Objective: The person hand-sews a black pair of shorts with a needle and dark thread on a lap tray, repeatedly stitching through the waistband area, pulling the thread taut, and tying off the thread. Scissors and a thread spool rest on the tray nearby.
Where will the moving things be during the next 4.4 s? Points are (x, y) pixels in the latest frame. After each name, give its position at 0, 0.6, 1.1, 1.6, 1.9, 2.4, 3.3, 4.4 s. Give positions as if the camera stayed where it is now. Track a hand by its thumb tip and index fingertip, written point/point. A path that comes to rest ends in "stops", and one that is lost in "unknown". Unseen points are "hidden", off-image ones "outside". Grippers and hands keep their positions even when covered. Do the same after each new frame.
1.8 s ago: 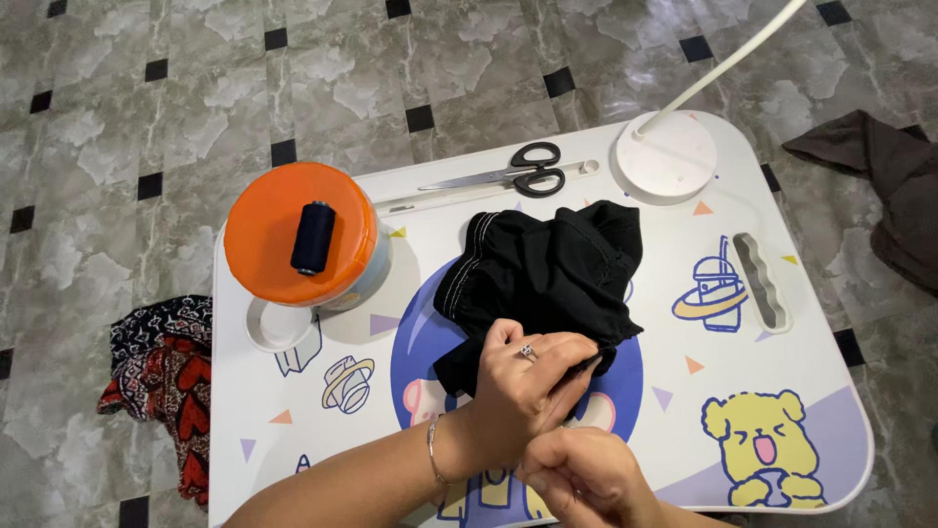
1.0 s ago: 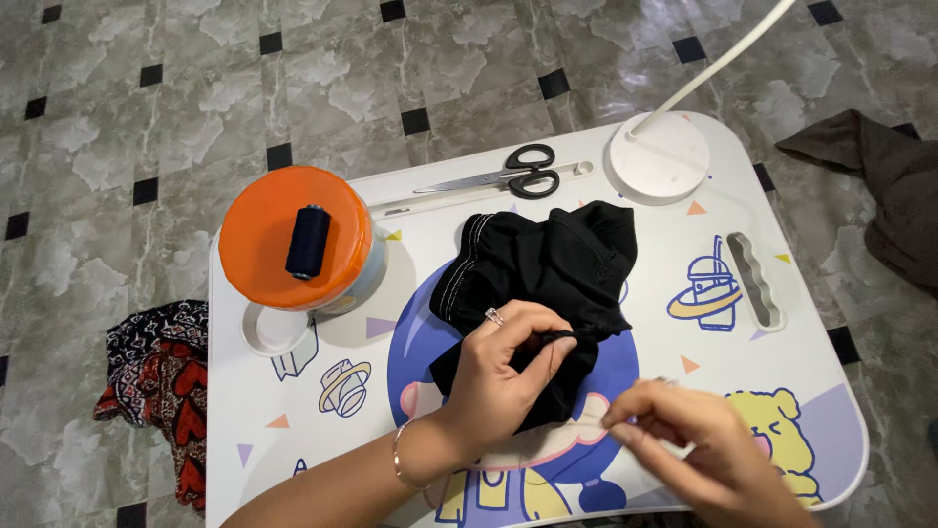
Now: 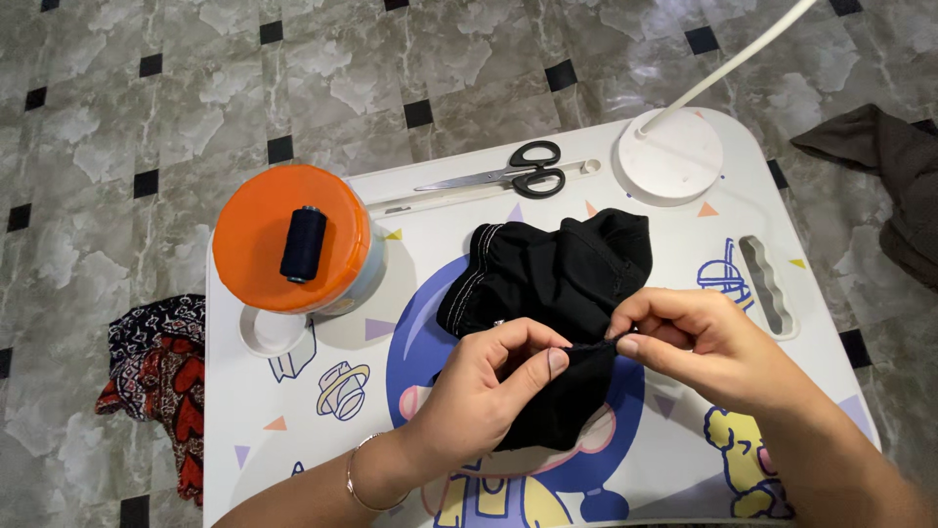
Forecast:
sewing needle with dark thread: hidden hidden hidden hidden hidden hidden (581, 369) (562, 373)
left hand: (562, 360)/(571, 361) (576, 386)/(574, 368) (580, 397)/(582, 350) (574, 389)/(577, 351) (571, 389)/(574, 354) (549, 368)/(566, 345) (548, 372)/(524, 310) (556, 384)/(537, 388)
right hand: (626, 350)/(619, 344) (627, 354)/(618, 329) (606, 389)/(597, 359) (592, 382)/(582, 360) (591, 374)/(580, 364) (623, 366)/(620, 366) (606, 379)/(605, 365) (576, 391)/(587, 374)

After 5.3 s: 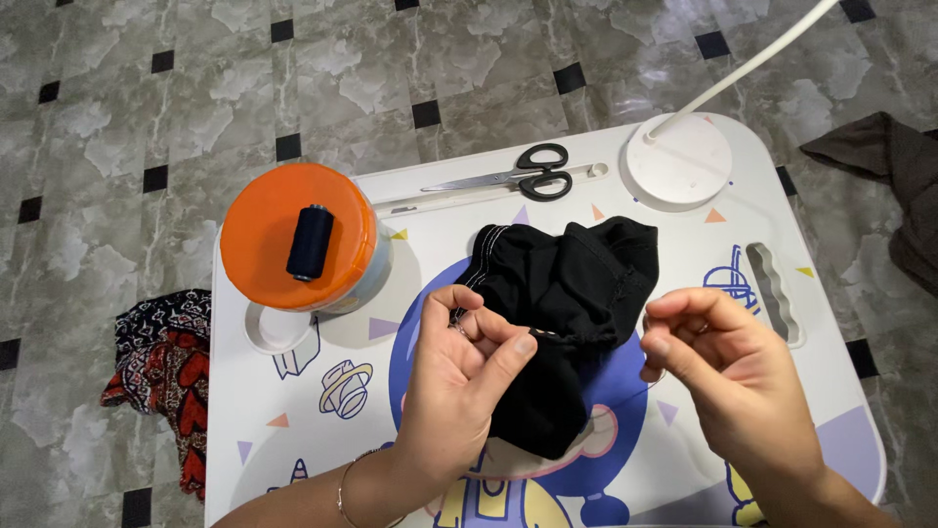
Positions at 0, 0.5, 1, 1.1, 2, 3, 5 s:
sewing needle with dark thread: (545, 333) (552, 353) (559, 374) (559, 373) (553, 372) (575, 382) hidden
left hand: (520, 343)/(492, 306) (529, 358)/(493, 317) (536, 370)/(494, 319) (536, 370)/(490, 316) (559, 400)/(530, 396) (559, 425)/(506, 451) (550, 375)/(528, 321)
right hand: (659, 343)/(652, 315) (638, 372)/(621, 352) (581, 393)/(575, 372) (582, 391)/(577, 369) (581, 397)/(616, 388) (608, 386)/(590, 364) outside

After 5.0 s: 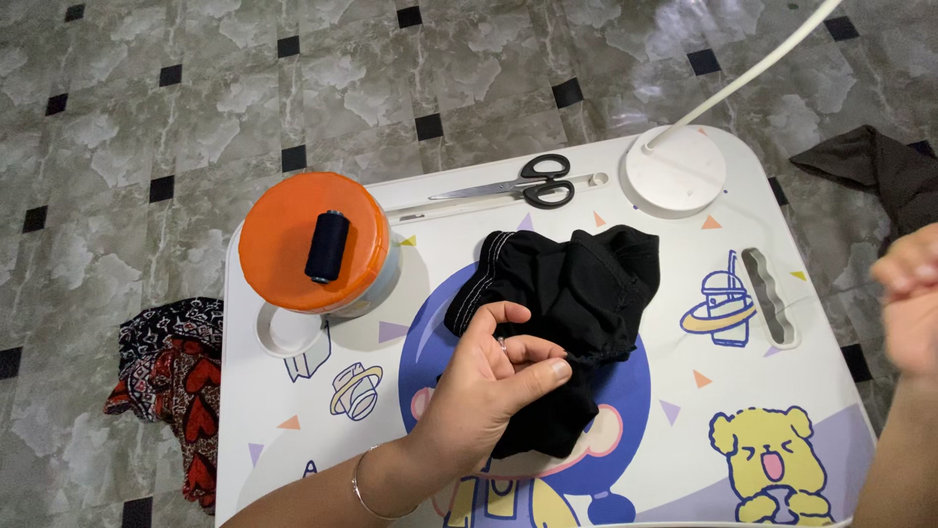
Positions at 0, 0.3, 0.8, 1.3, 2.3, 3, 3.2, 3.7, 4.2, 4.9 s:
sewing needle with dark thread: hidden (650, 375) (594, 368) (590, 375) hidden hidden hidden hidden (591, 436) (629, 424)
left hand: (555, 369)/(532, 318) (564, 372)/(535, 318) (561, 368)/(530, 315) (559, 364)/(529, 314) (566, 366)/(533, 318) (563, 347)/(535, 309) (565, 348)/(534, 309) (562, 345)/(533, 309) (590, 375)/(557, 343) (629, 389)/(593, 354)
right hand: (932, 243)/outside (683, 368)/(679, 346) (606, 389)/(623, 373) (601, 395)/(621, 376) outside/(931, 369) (720, 356)/(714, 348) (614, 373)/(618, 346) (622, 362)/(612, 353) (598, 460)/(596, 457) (554, 466)/(551, 469)

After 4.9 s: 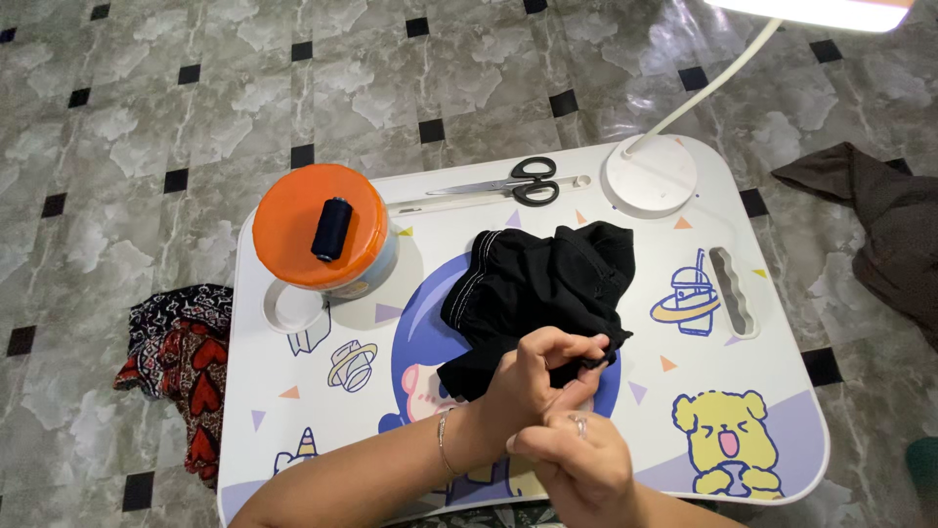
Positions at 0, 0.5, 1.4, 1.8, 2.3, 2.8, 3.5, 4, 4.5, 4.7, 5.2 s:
sewing needle with dark thread: (601, 406) (627, 399) hidden hidden (606, 339) (581, 338) (567, 348) (552, 330) (573, 344) (645, 276) (622, 303)
left hand: (603, 375)/(569, 340) (584, 354)/(565, 313) (571, 373)/(568, 363) (557, 352)/(558, 342) (561, 346)/(559, 341) (563, 349)/(561, 339) (559, 360)/(549, 343) (562, 362)/(554, 346) (573, 373)/(569, 353) (568, 370)/(565, 361) (559, 349)/(568, 345)
right hand: (529, 442)/(525, 442) (647, 403)/(638, 397) (602, 370)/(593, 336) (596, 357)/(588, 352) (616, 352)/(621, 338) (599, 356)/(595, 334) (579, 369)/(586, 344) (583, 367)/(600, 343) (590, 357)/(583, 350) (657, 283)/(658, 287) (833, 229)/(830, 227)

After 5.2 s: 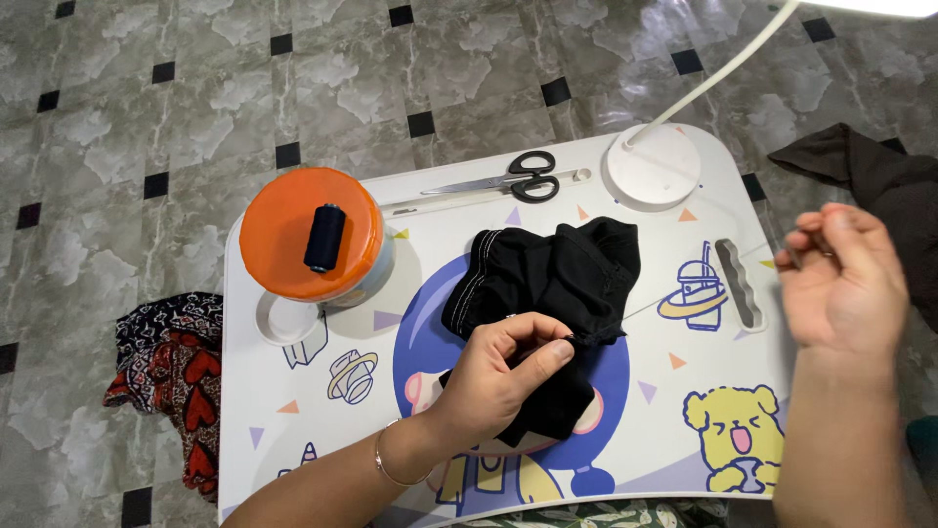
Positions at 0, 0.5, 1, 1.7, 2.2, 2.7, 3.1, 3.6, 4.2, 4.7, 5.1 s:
sewing needle with dark thread: (630, 303) (608, 328) (587, 352) (640, 368) hidden hidden hidden hidden hidden (655, 348) (651, 383)
left hand: (566, 351)/(575, 346) (564, 345)/(571, 344) (565, 351)/(573, 351) (569, 363)/(568, 352) (517, 292)/(519, 294) (543, 323)/(546, 324) (550, 327)/(550, 323) (592, 386)/(575, 360) (587, 349)/(579, 335) (563, 343)/(565, 324) (584, 348)/(586, 335)
right hand: (837, 219)/(834, 217) (746, 291)/(748, 268) (597, 370)/(617, 352) (661, 377)/(662, 369) (926, 320)/(922, 313) (622, 341)/(618, 325) (597, 354)/(587, 348) (546, 444)/(553, 441) (530, 443)/(517, 442) (677, 352)/(664, 346) (684, 372)/(676, 367)

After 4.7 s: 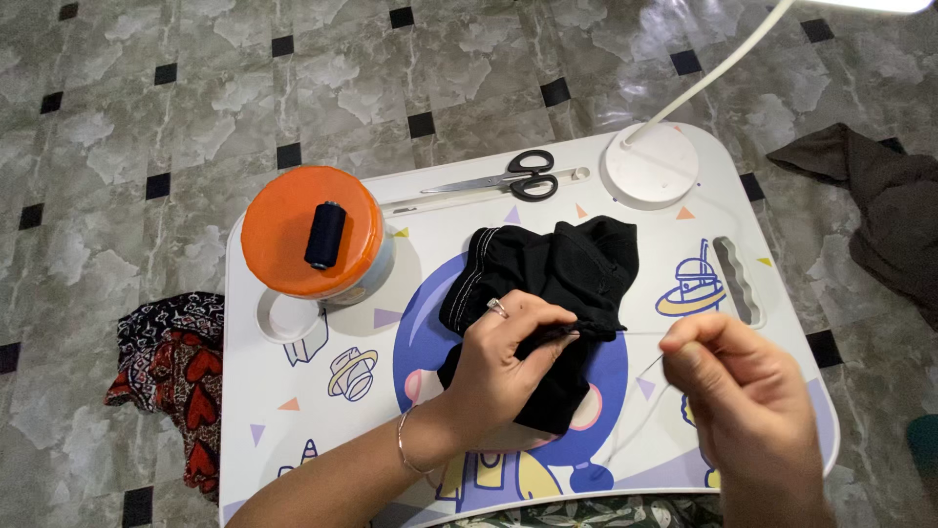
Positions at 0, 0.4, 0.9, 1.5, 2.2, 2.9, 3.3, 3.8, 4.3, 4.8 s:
sewing needle with dark thread: (657, 348) (653, 382) (691, 315) hidden hidden (592, 353) (589, 354) (577, 354) (572, 337) (589, 355)
left hand: (564, 342)/(566, 323) (586, 348)/(588, 335) (579, 359)/(584, 351) (579, 355)/(578, 354) (579, 357)/(572, 351) (578, 361)/(578, 351) (579, 364)/(575, 351) (574, 364)/(560, 351) (574, 360)/(570, 345) (587, 380)/(585, 363)
right hand: (679, 351)/(666, 346) (686, 371)/(678, 367) (709, 299)/(694, 295) (614, 355)/(598, 354) (617, 356)/(611, 323) (614, 365)/(613, 346) (611, 368)/(609, 346) (590, 375)/(599, 358) (594, 371)/(607, 360) (601, 365)/(595, 359)

